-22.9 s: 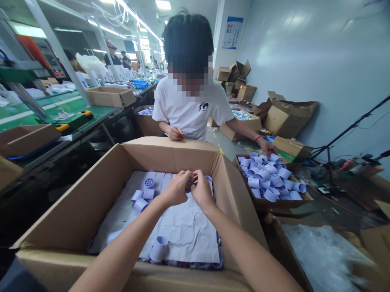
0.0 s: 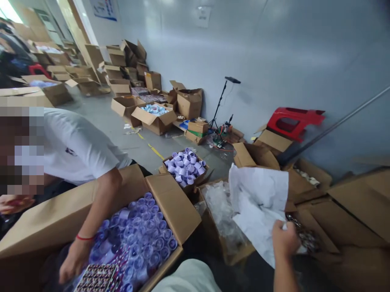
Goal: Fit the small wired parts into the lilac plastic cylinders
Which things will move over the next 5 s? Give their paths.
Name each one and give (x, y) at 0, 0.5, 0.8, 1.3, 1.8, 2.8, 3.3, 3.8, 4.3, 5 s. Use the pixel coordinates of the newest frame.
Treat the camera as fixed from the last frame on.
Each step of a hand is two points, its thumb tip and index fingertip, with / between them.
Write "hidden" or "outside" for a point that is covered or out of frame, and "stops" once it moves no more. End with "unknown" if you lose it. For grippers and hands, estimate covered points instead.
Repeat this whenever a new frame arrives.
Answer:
white paper sheet: (259, 207) (246, 224) (244, 219) (208, 219) stops
large brown panel of wired circuit boards: (97, 278) (107, 277) (112, 276) (120, 274) (137, 260) (108, 262) (88, 278) (91, 282) (83, 289) (95, 282)
right hand: (281, 223)/(278, 224) (250, 215)/(249, 217) (229, 214)/(228, 214) (153, 246)/(150, 240) (145, 237)/(149, 235) (129, 254)/(134, 246) (107, 269)/(121, 267) (100, 277)/(114, 283) (96, 280)/(114, 281) (100, 267)/(111, 275)

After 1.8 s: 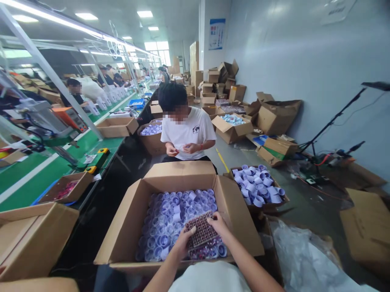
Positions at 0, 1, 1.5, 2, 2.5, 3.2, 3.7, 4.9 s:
large brown panel of wired circuit boards: (200, 230) (187, 215) (181, 215) (182, 219) (180, 218) (185, 220) (189, 220) (196, 219)
left hand: (197, 227)/(196, 222) (179, 216)/(177, 213) (172, 206)/(178, 203) (173, 207)/(181, 207) (169, 206)/(177, 211) (176, 205)/(181, 210) (179, 203)/(184, 208) (188, 204)/(187, 212)
right hand: (208, 218)/(211, 219) (200, 221)/(201, 218) (192, 218)/(198, 224) (190, 219)/(194, 230) (188, 219)/(193, 229) (191, 213)/(192, 223) (194, 207)/(193, 218) (204, 202)/(204, 209)

